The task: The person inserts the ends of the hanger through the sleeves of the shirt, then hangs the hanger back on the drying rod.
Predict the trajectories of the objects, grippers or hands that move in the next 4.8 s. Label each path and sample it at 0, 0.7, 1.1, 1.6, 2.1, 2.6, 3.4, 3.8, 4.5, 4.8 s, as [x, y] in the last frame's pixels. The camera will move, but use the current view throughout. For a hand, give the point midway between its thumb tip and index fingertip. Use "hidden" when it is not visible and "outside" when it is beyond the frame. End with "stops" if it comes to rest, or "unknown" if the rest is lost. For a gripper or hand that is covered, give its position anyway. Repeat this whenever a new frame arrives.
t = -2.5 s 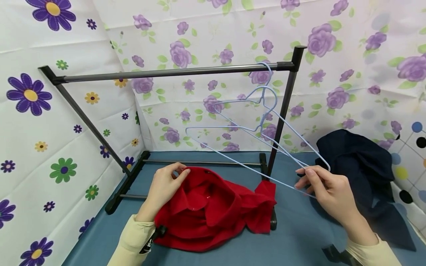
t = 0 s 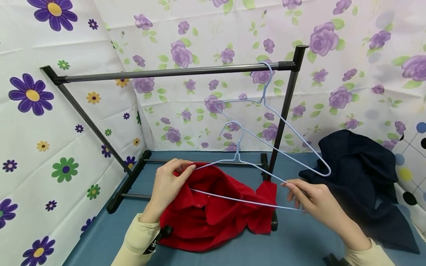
red polo shirt: [213, 209] [213, 204] [212, 202] [209, 199] [208, 197] [208, 199] [208, 201] [208, 202] [205, 199] [204, 197]
light blue wire hanger: [237, 179] [226, 176] [226, 169] [229, 167] [232, 168] [233, 174] [223, 182] [221, 182] [227, 180] [230, 178]
left hand: [193, 165] [204, 159] [211, 153] [209, 149] [175, 139] [172, 154] [181, 156] [199, 161] [169, 139] [161, 144]
right hand: [282, 187] [267, 188] [264, 185] [266, 185] [271, 188] [272, 191] [265, 195] [261, 193] [266, 193] [269, 192]

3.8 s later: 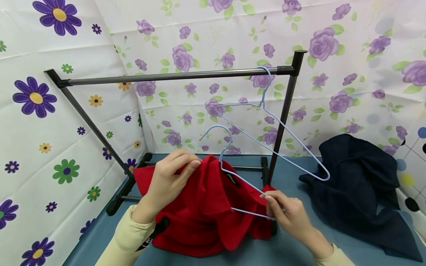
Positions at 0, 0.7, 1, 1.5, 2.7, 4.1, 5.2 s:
light blue wire hanger: [220, 185] [226, 183] [229, 182] [232, 182] [229, 185] [222, 191] [211, 167]
left hand: [198, 164] [169, 141] [161, 146] [160, 158] [178, 167] [195, 174] [178, 163]
right hand: [260, 197] [265, 197] [268, 196] [269, 196] [269, 196] [264, 198] [255, 186]

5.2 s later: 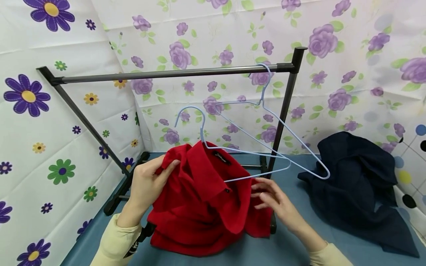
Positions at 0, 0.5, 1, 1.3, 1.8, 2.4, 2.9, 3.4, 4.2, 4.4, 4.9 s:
red polo shirt: [205, 199] [205, 201] [206, 200] [204, 201] [202, 202] [202, 200] [203, 203] [205, 204] [212, 209] [212, 209] [213, 212]
light blue wire hanger: [210, 166] [212, 169] [201, 168] [198, 173] [187, 177] [188, 171] [192, 175] [195, 177] [203, 181] [207, 182] [213, 188]
left hand: [176, 163] [179, 166] [169, 166] [161, 170] [150, 170] [152, 169] [154, 172] [158, 178] [170, 178] [173, 179] [175, 183]
right hand: [254, 184] [240, 191] [255, 179] [260, 176] [260, 176] [253, 183] [255, 176] [253, 173] [251, 177] [251, 179] [253, 186]

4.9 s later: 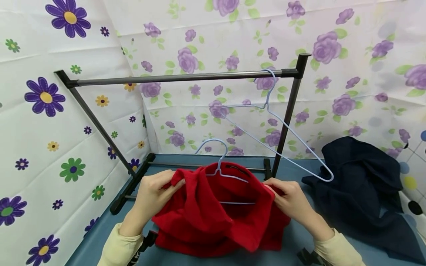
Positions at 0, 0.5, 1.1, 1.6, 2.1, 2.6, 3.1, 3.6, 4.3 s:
light blue wire hanger: [218, 188] [226, 184] [232, 182] [235, 182] [228, 190] [226, 191] [218, 188] [219, 189] [222, 191]
left hand: [182, 182] [168, 172] [153, 167] [148, 166] [166, 167] [200, 187] [189, 185] [187, 188] [191, 187]
right hand: [258, 187] [265, 188] [269, 187] [275, 188] [270, 192] [268, 193] [269, 187] [272, 186] [265, 195]

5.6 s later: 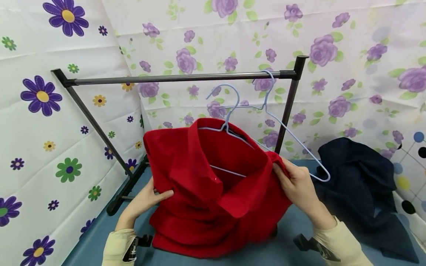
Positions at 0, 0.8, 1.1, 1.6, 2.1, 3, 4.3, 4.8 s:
red polo shirt: [214, 191] [212, 185] [210, 180] [206, 166] [217, 161] [235, 167] [244, 172] [248, 172]
light blue wire hanger: [222, 149] [228, 144] [225, 137] [226, 128] [232, 124] [251, 127] [258, 129] [258, 127]
left hand: [167, 178] [181, 205] [162, 186] [128, 153] [142, 141] [176, 157] [193, 173] [222, 174]
right hand: [267, 164] [269, 160] [268, 155] [264, 147] [267, 145] [283, 150] [293, 165] [305, 178]

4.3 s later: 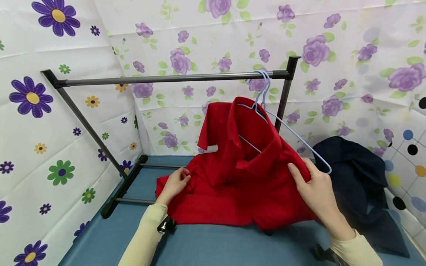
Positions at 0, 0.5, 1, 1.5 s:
left hand: [188, 174] [217, 174] [278, 217] [309, 221]
right hand: [287, 164] [299, 177] [320, 178] [351, 167]

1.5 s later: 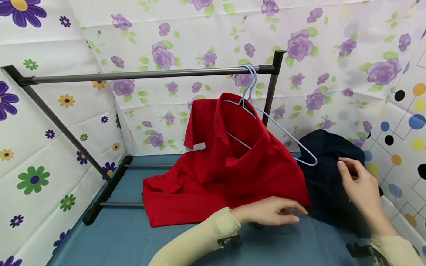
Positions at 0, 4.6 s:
dark navy garment: [331, 174] [234, 207]
left hand: [296, 214] [224, 206]

